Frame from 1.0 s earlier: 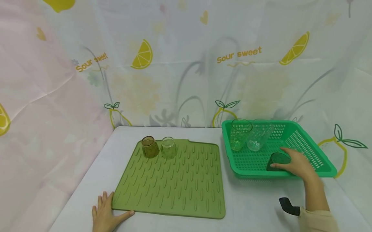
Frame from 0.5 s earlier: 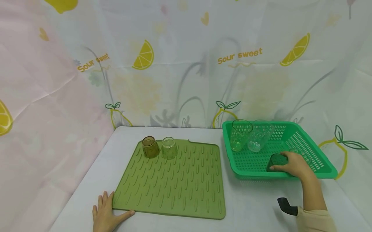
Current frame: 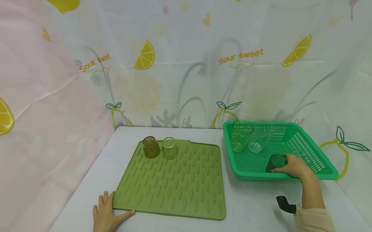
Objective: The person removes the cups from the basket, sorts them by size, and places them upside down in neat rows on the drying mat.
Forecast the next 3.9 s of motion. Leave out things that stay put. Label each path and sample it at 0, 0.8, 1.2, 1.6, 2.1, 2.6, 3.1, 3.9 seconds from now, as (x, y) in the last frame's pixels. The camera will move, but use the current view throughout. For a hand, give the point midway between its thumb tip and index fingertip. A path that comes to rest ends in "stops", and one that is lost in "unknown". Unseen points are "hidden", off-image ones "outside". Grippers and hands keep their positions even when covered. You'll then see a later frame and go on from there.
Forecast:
short smoky gray glass: (277, 164) (281, 156) (279, 154) (273, 156) (266, 157) (247, 158) (225, 160) (208, 163)
right hand: (276, 164) (281, 151) (280, 150) (274, 152) (266, 154) (247, 156) (224, 158) (207, 161)

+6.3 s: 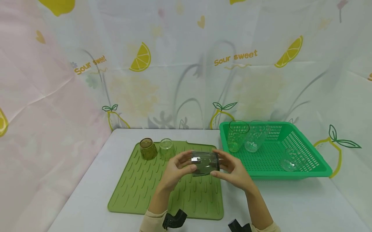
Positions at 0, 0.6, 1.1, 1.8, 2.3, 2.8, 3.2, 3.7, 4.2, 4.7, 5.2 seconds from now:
short smoky gray glass: (205, 163) (208, 160) (208, 159) (203, 145) (197, 141) (190, 140) (189, 148) (185, 150) (183, 151) stops
left hand: (191, 159) (173, 171) (146, 190) (111, 212) (111, 210) stops
right hand: (210, 162) (213, 159) (213, 157) (208, 144) (200, 138) (190, 137) (186, 144) (181, 146) (177, 146) stops

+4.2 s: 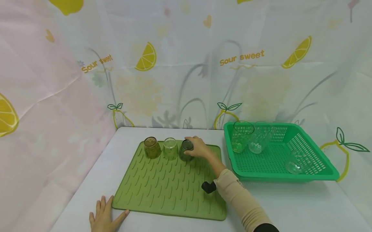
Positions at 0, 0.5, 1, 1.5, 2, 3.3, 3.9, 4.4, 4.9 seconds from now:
right hand: (181, 146) (182, 146) (181, 147) (184, 148) (196, 148) (270, 156) (290, 155) (295, 157) (295, 159)

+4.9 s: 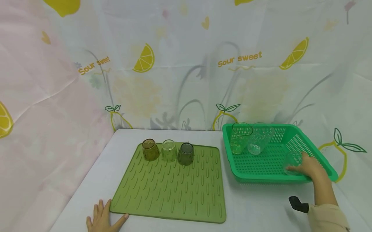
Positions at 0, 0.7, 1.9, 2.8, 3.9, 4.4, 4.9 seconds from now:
short clear glass: (294, 164) (291, 164) (293, 153) (273, 163) (243, 175) (231, 174) (221, 174)
right hand: (293, 160) (290, 160) (298, 150) (274, 159) (240, 171) (228, 171) (219, 171)

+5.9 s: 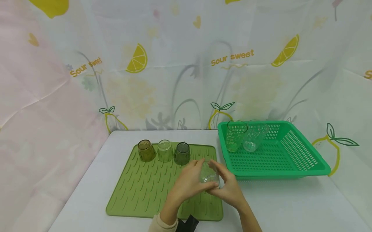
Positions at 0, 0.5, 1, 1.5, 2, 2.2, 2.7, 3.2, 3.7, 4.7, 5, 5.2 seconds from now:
short clear glass: (209, 174) (207, 170) (208, 169) (208, 171) (208, 171) (208, 171) (208, 169) (206, 169) (202, 167) (171, 163) (161, 163) (156, 165)
left hand: (208, 171) (201, 165) (195, 166) (195, 169) (195, 169) (194, 170) (169, 183) (135, 196) (116, 214) (113, 212) stops
right hand: (205, 174) (210, 172) (214, 170) (213, 169) (212, 169) (213, 169) (213, 167) (211, 167) (206, 165) (173, 160) (162, 160) (155, 161)

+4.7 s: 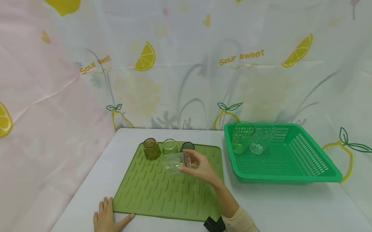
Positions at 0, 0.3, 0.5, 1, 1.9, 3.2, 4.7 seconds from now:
short clear glass: (176, 163) (166, 163) (160, 163) (147, 165) (156, 162) (207, 154) (206, 152)
right hand: (178, 160) (166, 160) (160, 160) (144, 162) (151, 160) (205, 149) (202, 147)

